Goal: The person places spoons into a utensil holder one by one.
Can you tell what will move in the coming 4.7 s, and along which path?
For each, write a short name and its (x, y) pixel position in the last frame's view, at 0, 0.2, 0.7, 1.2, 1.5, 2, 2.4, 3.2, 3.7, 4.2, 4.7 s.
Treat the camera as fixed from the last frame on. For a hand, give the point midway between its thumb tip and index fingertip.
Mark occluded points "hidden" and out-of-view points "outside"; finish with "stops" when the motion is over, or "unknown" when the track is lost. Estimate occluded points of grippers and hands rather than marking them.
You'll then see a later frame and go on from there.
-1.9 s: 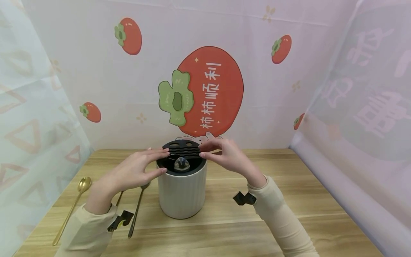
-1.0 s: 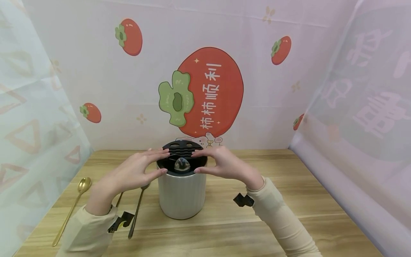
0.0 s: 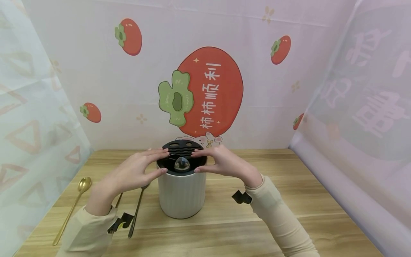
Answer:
left hand: (167, 162) (166, 162) (149, 158) (143, 168) (142, 177) (138, 185) (135, 193) (139, 200) stops

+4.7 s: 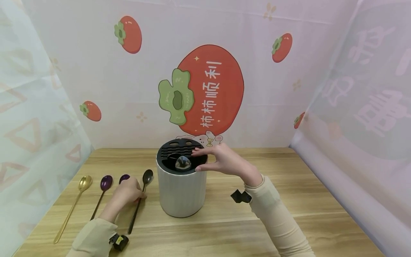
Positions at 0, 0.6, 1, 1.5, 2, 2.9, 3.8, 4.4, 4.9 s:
black long-handled spoon: (141, 198) (140, 192) (140, 187) (140, 180) (142, 173) (142, 161) (146, 146) (151, 138) (153, 130)
left hand: (141, 199) (140, 193) (140, 188) (142, 180) (142, 174) (143, 162) (146, 147) (151, 138) (154, 132)

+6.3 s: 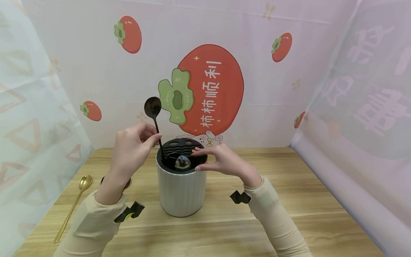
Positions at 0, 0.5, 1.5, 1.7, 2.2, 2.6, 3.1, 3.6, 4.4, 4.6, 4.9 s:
black long-handled spoon: (158, 134) (158, 136) (161, 147) (161, 150) (192, 150) stops
left hand: (157, 136) (157, 137) (159, 152) (159, 154) (149, 151) (141, 158) (132, 167) (126, 176) (121, 185) (120, 187) (118, 190)

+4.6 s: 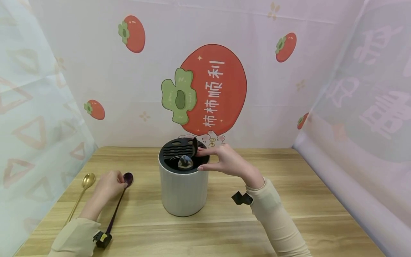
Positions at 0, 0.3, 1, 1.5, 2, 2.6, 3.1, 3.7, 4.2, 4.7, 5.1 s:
purple long-handled spoon: (120, 199) (120, 199) (120, 199) (120, 199) (120, 199) (121, 198) (122, 198) (124, 198) (125, 196) (125, 194) (127, 191)
left hand: (122, 186) (121, 189) (120, 195) (120, 198) (120, 198) (121, 197) (121, 196) (124, 195) (124, 194) (126, 190) (128, 186)

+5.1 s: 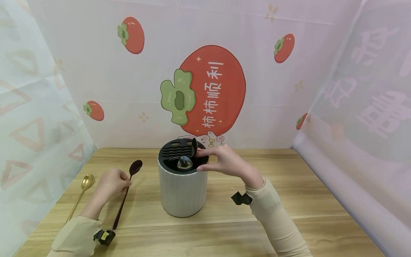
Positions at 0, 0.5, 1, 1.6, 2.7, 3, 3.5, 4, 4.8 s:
purple long-handled spoon: (127, 192) (129, 187) (132, 182) (136, 174) (144, 159) (147, 155) (150, 148) (151, 142) (154, 130)
left hand: (127, 187) (131, 181) (133, 176) (137, 168) (144, 153) (146, 150) (149, 143) (150, 136) (151, 124)

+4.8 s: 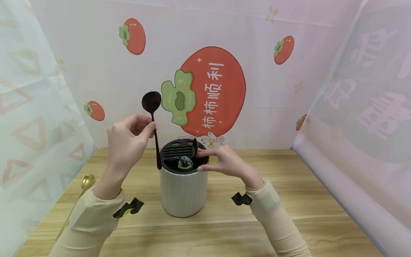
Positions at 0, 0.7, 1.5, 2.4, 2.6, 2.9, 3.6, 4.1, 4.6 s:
purple long-handled spoon: (155, 130) (160, 127) (162, 133) (164, 142) (165, 143) (167, 146) (190, 147) stops
left hand: (153, 124) (157, 122) (159, 128) (160, 137) (161, 139) (163, 143) (161, 151) (149, 149) (136, 151)

